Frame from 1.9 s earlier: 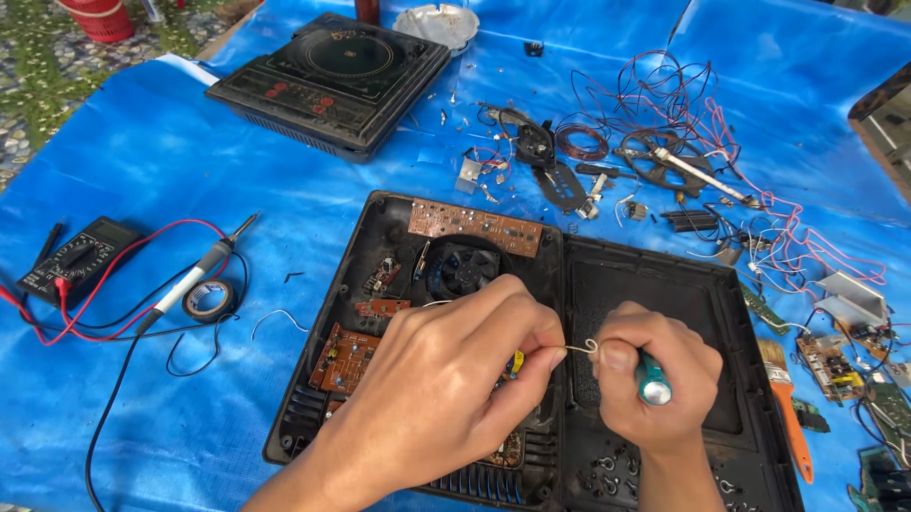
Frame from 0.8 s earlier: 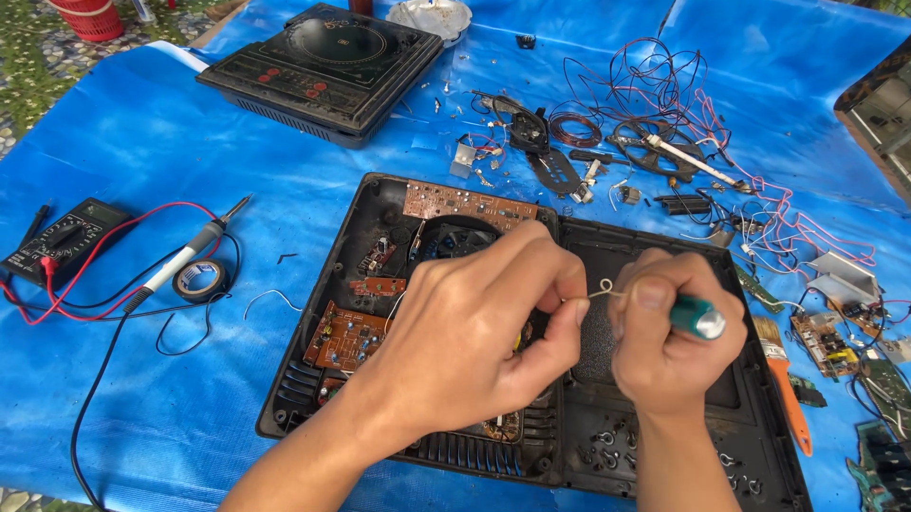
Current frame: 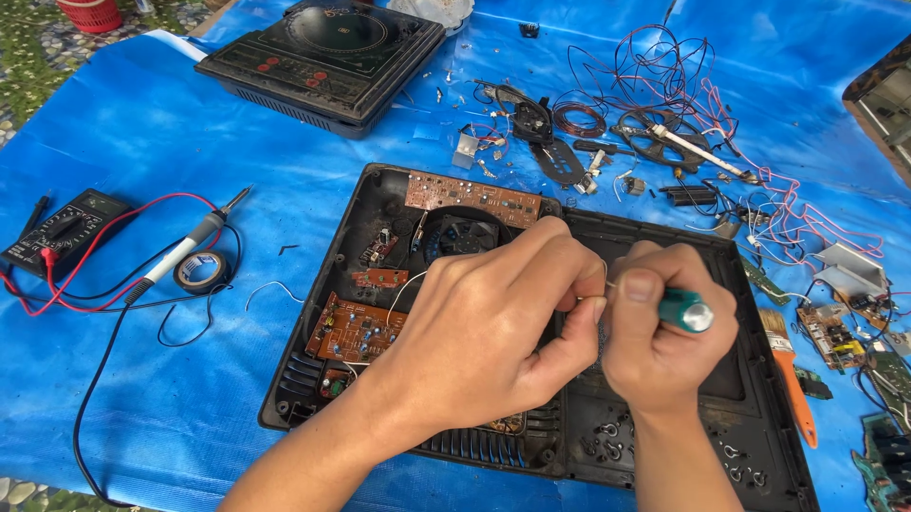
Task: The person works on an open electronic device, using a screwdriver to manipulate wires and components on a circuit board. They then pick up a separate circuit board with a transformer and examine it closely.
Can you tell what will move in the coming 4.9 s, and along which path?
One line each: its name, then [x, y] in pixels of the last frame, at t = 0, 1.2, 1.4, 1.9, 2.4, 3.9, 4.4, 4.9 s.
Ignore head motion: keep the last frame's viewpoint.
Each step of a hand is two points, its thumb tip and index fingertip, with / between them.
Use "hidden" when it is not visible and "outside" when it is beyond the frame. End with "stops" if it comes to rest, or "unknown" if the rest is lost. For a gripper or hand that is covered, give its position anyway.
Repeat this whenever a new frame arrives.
teal-handled screwdriver: [682, 309] [731, 291] [720, 276] [699, 266] [694, 270] [626, 278] [609, 286] [612, 291]
short white wire piece: [609, 284] [615, 271] [610, 259] [594, 252] [591, 248] [564, 231] [563, 251] [561, 243]
left hand: [585, 300]/[577, 298] [562, 280]/[559, 280] [561, 266]/[550, 268] [550, 256]/[536, 256] [550, 249]/[534, 253] [582, 263]/[537, 236] [566, 264]/[547, 247] [548, 257]/[536, 265]
right hand: [636, 270]/[630, 299] [685, 246]/[679, 282] [673, 238]/[668, 275] [657, 233]/[644, 270] [647, 239]/[630, 264] [583, 250]/[593, 261] [573, 258]/[586, 259] [572, 258]/[581, 258]

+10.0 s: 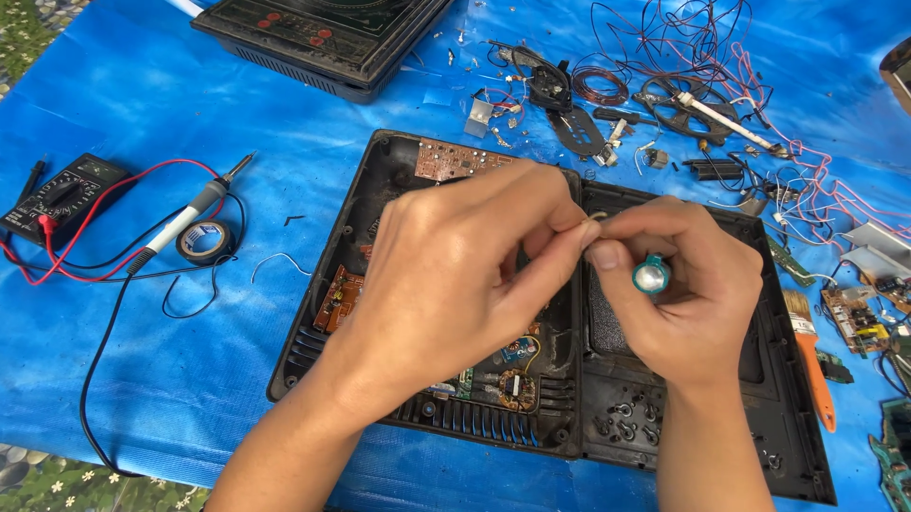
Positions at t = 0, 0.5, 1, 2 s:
teal-handled screwdriver: [652, 274] [659, 253] [635, 260] [721, 333]
short white wire piece: [594, 218] [302, 115] [290, 201] [290, 201]
left hand: [585, 221]/[560, 245] [299, 152]/[296, 147] [264, 82]/[251, 146] [591, 223]/[580, 217]
right hand: [603, 238]/[611, 235] [611, 224]/[618, 212] [589, 234]/[600, 219] [713, 322]/[714, 307]

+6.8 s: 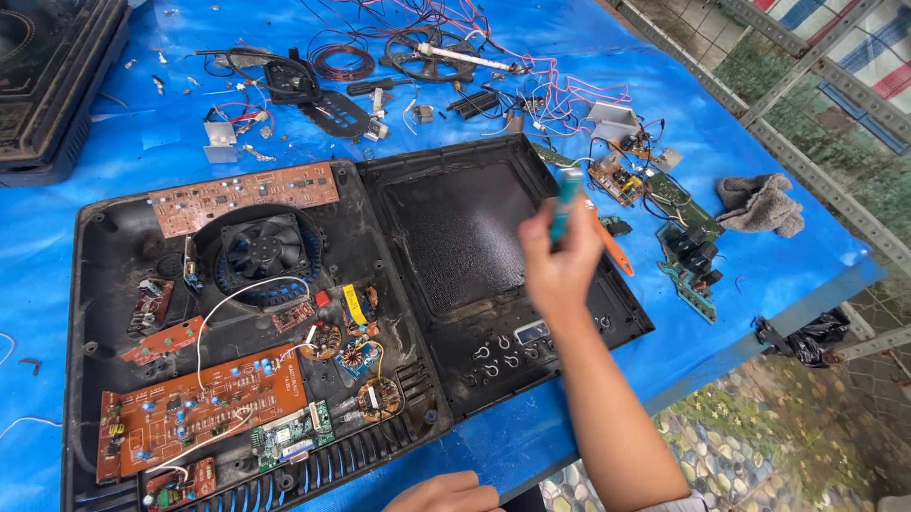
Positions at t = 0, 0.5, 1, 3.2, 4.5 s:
teal-handled screwdriver: [562, 210] [630, 224] [624, 206] [702, 236] [575, 198]
green circuit board with transformer: [689, 266] [689, 266] [689, 266] [680, 271] [507, 211]
right hand: [536, 213]/[539, 218] [633, 235]/[625, 221] [610, 214]/[618, 221] [675, 253]/[708, 242] [536, 208]/[560, 155]

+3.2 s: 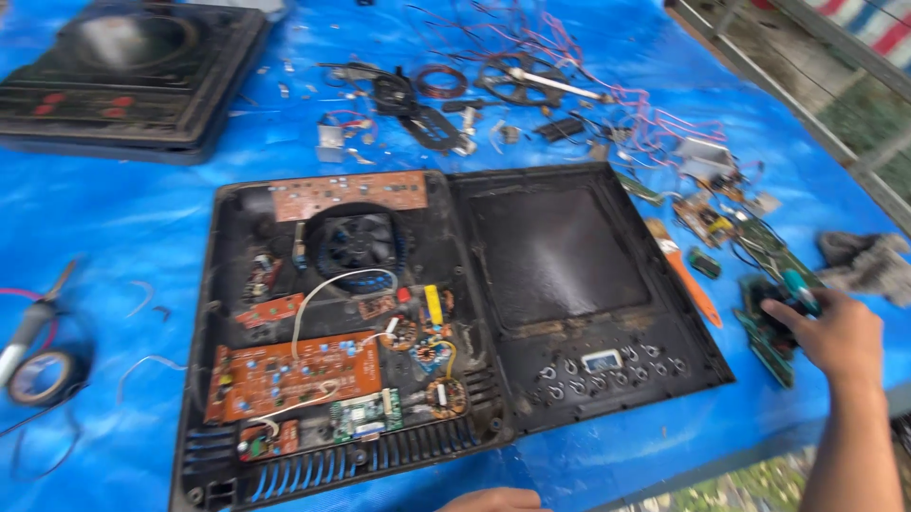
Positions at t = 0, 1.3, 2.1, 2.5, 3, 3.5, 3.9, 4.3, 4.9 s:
teal-handled screwdriver: [800, 292] [675, 233] [490, 397] [489, 398] [503, 395] [510, 394] stops
green circuit board with transformer: [772, 324] [620, 237] [374, 347] [382, 365] [393, 383] [408, 387] [407, 390] [413, 382] [420, 381]
thin black wire piece: hidden hidden [432, 245] [451, 255] [467, 293] [491, 315] [502, 327] [515, 340] [509, 327]
right hand: [766, 305]/[806, 298] [631, 238]/[664, 188] [466, 363]/[474, 309] [465, 355]/[482, 331] [466, 386]/[495, 283] [478, 378]/[500, 302] [485, 394]/[499, 301] [481, 400]/[500, 303] [479, 399]/[504, 306]

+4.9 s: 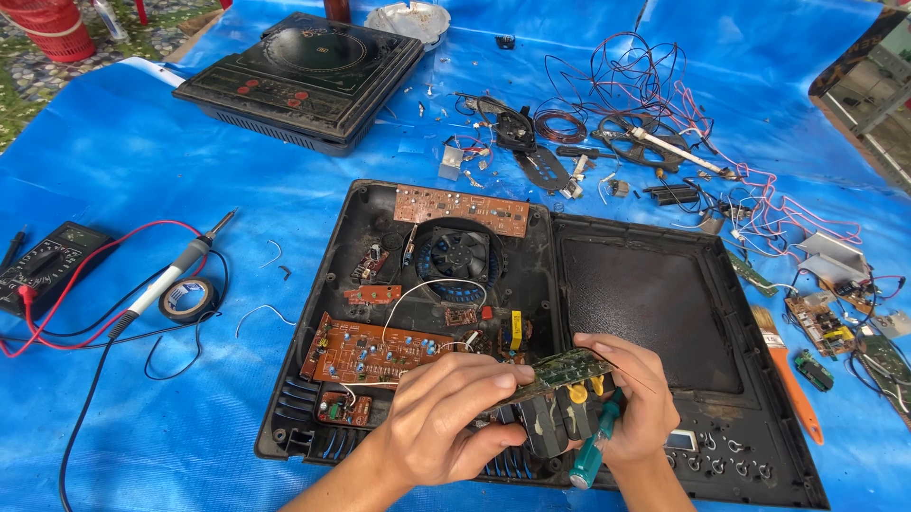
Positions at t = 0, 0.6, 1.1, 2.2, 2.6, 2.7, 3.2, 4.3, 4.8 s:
teal-handled screwdriver: [595, 444] [596, 443] [595, 441] [595, 438] [616, 449] [627, 450] [625, 433] [659, 386] [570, 252]
green circuit board with transformer: [555, 390] [556, 387] [557, 387] [554, 381] [545, 376] [546, 377] [545, 372] [553, 387] [528, 415]
thin black wire piece: [613, 371] [614, 366] [614, 364] [607, 353] [590, 333] [591, 333] [585, 331] [590, 315] [503, 246]
left hand: [521, 438]/[507, 377] [522, 434]/[508, 375] [511, 422]/[510, 368] [513, 421]/[507, 372] [507, 417]/[500, 369] [508, 416]/[501, 370] [511, 412]/[508, 369] [511, 444]/[519, 398] [478, 488]/[475, 455]
right hand: [560, 434]/[602, 351] [564, 426]/[605, 350] [564, 419]/[608, 351] [560, 424]/[611, 347] [593, 421]/[599, 340] [604, 406]/[600, 339] [608, 364]/[596, 342] [638, 327]/[642, 308] [512, 254]/[512, 252]

